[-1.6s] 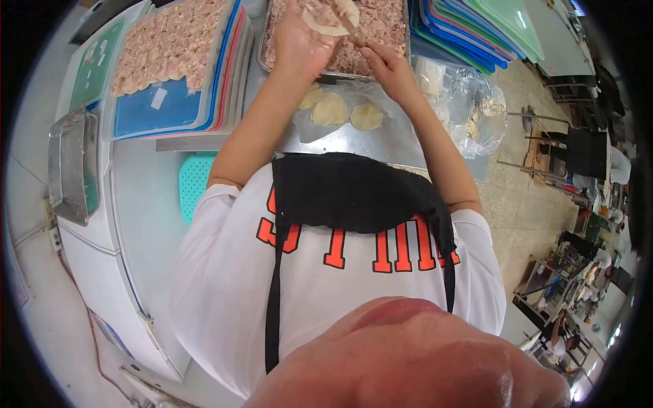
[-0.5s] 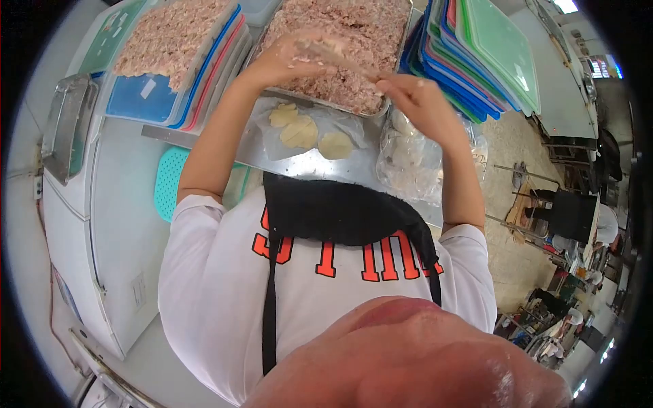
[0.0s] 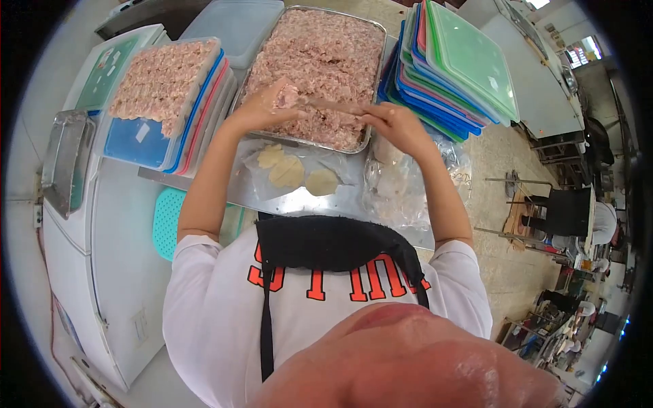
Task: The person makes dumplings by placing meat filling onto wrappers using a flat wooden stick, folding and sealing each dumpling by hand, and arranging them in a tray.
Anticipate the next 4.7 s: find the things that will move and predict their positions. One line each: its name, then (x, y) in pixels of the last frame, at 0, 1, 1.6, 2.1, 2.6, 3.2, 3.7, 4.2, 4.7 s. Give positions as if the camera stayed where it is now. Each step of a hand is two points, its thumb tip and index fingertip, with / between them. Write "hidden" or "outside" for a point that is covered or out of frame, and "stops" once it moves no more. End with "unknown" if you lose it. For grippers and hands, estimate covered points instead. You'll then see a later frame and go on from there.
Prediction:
flat wooden stick: (335, 105) (259, 116) (269, 118) (275, 117) (330, 107) (355, 127) (353, 149) (345, 93) (307, 87)
round dumpling wrapper: (286, 97) (219, 112) (131, 123) (151, 123) hidden hidden hidden hidden hidden
round dumpling wrapper: (321, 182) (321, 182) (321, 182) (321, 182) (321, 182) (326, 182) (335, 152) (295, 105) (297, 81)
left hand: (300, 110)/(293, 81) (233, 124)/(226, 92) (134, 130)/(128, 108) (165, 129)/(151, 92) (152, 119)/(148, 85) (319, 183)/(323, 172) (331, 146)/(334, 144) (291, 94)/(292, 86) (271, 60)/(286, 54)
right hand: (366, 116)/(365, 105) (296, 130)/(301, 112) (288, 154)/(300, 143) (292, 152)/(303, 145) (360, 122)/(362, 128) (368, 127)/(376, 128) (362, 143)/(367, 155) (358, 97)/(353, 114) (313, 96)/(307, 103)

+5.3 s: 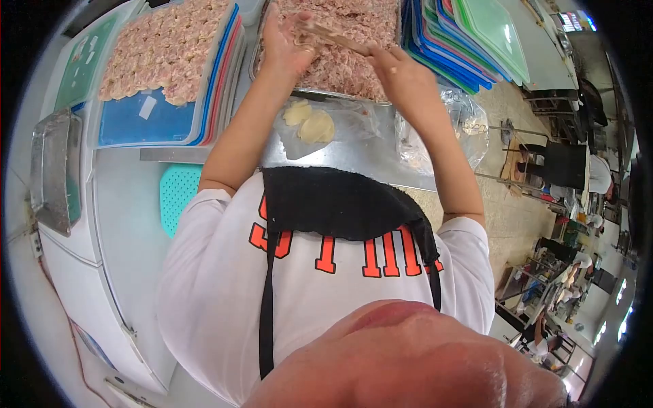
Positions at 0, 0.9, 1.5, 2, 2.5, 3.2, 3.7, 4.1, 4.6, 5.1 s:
flat wooden stick: (339, 39) (368, 50) (364, 65) (378, 62) (331, 74) (306, 72) (335, 65) (345, 67) (367, 50) (356, 53)
round dumpling wrapper: (298, 32) (324, 44) (330, 50) (313, 50) (287, 62) (144, 89) (159, 89) hidden hidden hidden
left hand: (267, 9)/(298, 9) (343, 55)/(335, 36) (352, 71)/(356, 48) (331, 66)/(328, 39) (313, 80)/(309, 58) (144, 107)/(133, 84) (161, 97)/(145, 58) (140, 93)/(138, 59) (159, 99)/(160, 79) (361, 150)/(368, 144)
right hand: (371, 65)/(375, 57) (401, 58)/(398, 49) (393, 73)/(385, 65) (403, 70)/(400, 61) (375, 89)/(375, 70) (331, 104)/(331, 92) (354, 104)/(357, 94) (364, 101)/(362, 94) (392, 80)/(387, 80) (377, 56)/(384, 54)

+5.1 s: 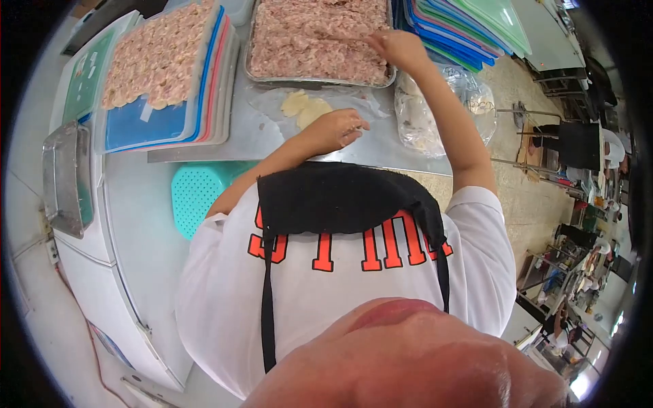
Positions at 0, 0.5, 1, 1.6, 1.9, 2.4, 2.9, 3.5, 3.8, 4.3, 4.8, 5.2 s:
flat wooden stick: (345, 38) (389, 62) (386, 66) (365, 51) (369, 29) (369, 37) (358, 45) (309, 52) (316, 50) (356, 60) (363, 58) (359, 67)
round dumpling wrapper: hidden hidden hidden hidden hidden (299, 100) (305, 93) (299, 84) (288, 91) (304, 111) (311, 111) (310, 108)
round dumpling wrapper: hidden hidden hidden hidden hidden hidden hidden (304, 73) (312, 77) (316, 108) stops
left hand: (358, 133)/(365, 126) (341, 117)/(341, 110) (348, 105)/(353, 96) (362, 108)/(369, 101) (358, 83)/(364, 76) (302, 93)/(305, 86) (285, 82)/(297, 79) (272, 68)/(283, 63) (277, 74)/(285, 64) (298, 111)/(305, 104) (309, 101)/(319, 91) (304, 101)/(297, 93)
right hand: (366, 38)/(374, 35) (407, 59)/(413, 60) (406, 65)/(414, 68) (388, 56)/(394, 57) (392, 30)/(398, 28) (396, 41)/(405, 42) (381, 53)/(382, 57) (314, 78)/(319, 83) (317, 80)/(319, 84) (370, 58)/(378, 58) (381, 56)/(390, 58) (381, 66)/(392, 69)

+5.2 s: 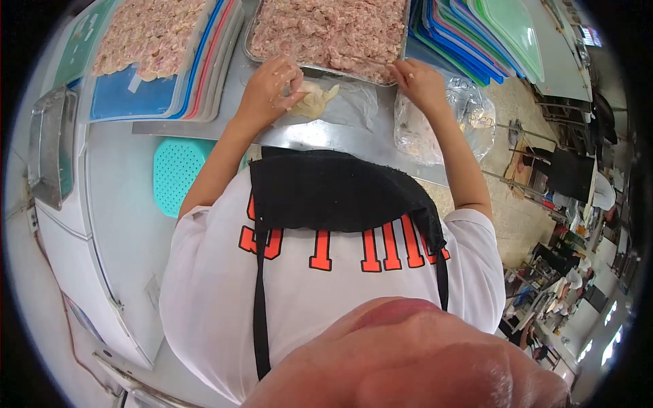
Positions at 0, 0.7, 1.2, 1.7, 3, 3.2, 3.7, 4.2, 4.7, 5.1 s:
flat wooden stick: (365, 62) (346, 57) (308, 45) (309, 39) (379, 36) (359, 34) (369, 53) (371, 37) (366, 44) (362, 45)
round dumpling wrapper: (307, 98) (319, 88) (261, 84) (258, 56) (313, 7) (321, 17) (310, 16) (323, 27) (330, 33) (323, 36)
left hand: (302, 90)/(296, 80) (322, 81)/(325, 74) (248, 76)/(258, 63) (245, 51)/(252, 37) (326, 9)/outside (338, 34)/(349, 5) (326, 32)/(321, 15) (333, 46)/(338, 25) (350, 50)/(342, 25) (346, 55)/(344, 26)
right hand: (389, 65)/(399, 69) (366, 60)/(372, 63) (312, 46)/(319, 44) (327, 46)/(330, 48) (399, 40)/(391, 37) (390, 53)/(385, 42) (399, 67)/(399, 57) (408, 59)/(405, 46) (408, 65)/(404, 49) (412, 70)/(409, 53)

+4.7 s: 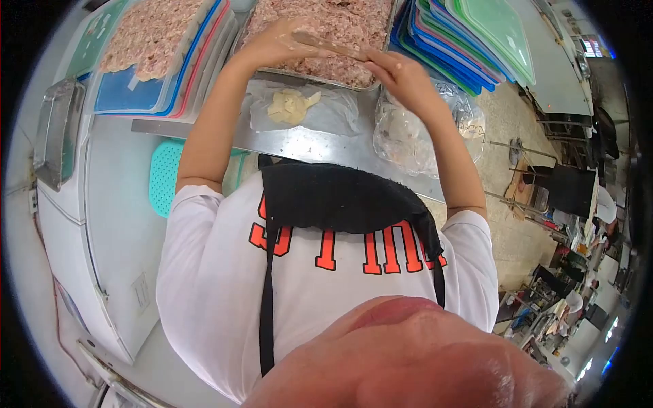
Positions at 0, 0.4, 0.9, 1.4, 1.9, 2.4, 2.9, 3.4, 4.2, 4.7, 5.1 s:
flat wooden stick: (332, 46) (324, 46) (290, 48) (273, 55) (343, 39) (371, 50) (370, 75) (361, 49) (350, 70) (336, 35) (320, 23)
round dumpling wrapper: (303, 39) (290, 40) (143, 53) (123, 71) hidden hidden hidden hidden hidden hidden hidden
round dumpling wrapper: (292, 104) (292, 104) (292, 104) (292, 104) (292, 104) (306, 96) (306, 97) (303, 94) (283, 72) (282, 33) (298, 24)
left hand: (320, 53)/(316, 31) (309, 56)/(311, 30) (150, 72)/(148, 46) (127, 75)/(115, 54) (135, 76)/(128, 49) (308, 107)/(314, 94) (306, 89)/(311, 85) (296, 75)/(307, 74) (263, 42)/(277, 47) (260, 18)/(273, 13) outside
right hand: (373, 63)/(370, 48) (373, 65)/(372, 50) (322, 77)/(326, 69) (291, 97)/(298, 88) (366, 73)/(360, 83) (398, 57)/(406, 61) (384, 76)/(394, 85) (385, 56)/(389, 60) (365, 73)/(367, 88) (347, 34)/(336, 53) (337, 33)/(324, 44)

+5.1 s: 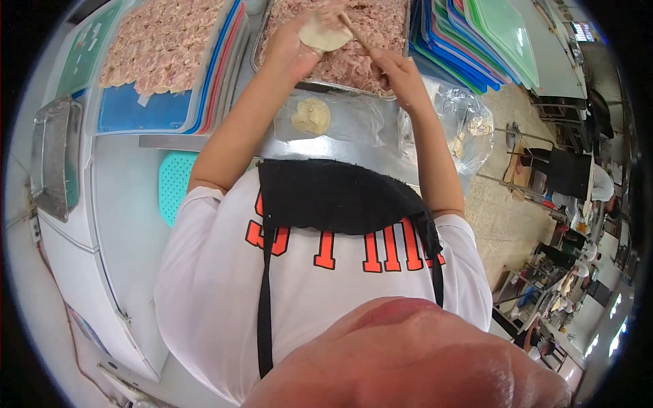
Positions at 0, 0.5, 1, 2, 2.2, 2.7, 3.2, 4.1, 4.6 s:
flat wooden stick: (357, 36) (364, 49) (399, 60) (386, 62) (376, 54) (287, 78) (336, 66) (397, 44) (389, 66)
round dumpling wrapper: (325, 32) (316, 33) (338, 28) (344, 47) (327, 45) (246, 64) (124, 86) (122, 75) hidden
left hand: (306, 5)/(322, 3) (284, 7)/(322, 5) (357, 33)/(348, 1) (367, 66)/(362, 32) (348, 69)/(346, 43) (259, 84)/(253, 53) (125, 98)/(109, 75) (123, 80)/(119, 50) (301, 80)/(309, 67)
right hand: (377, 49)/(361, 58) (397, 66)/(398, 57) (422, 64)/(408, 64) (419, 84)/(410, 71) (417, 82)/(416, 66) (343, 102)/(341, 83) (369, 110)/(370, 95) (421, 54)/(426, 59) (400, 68)/(406, 71)

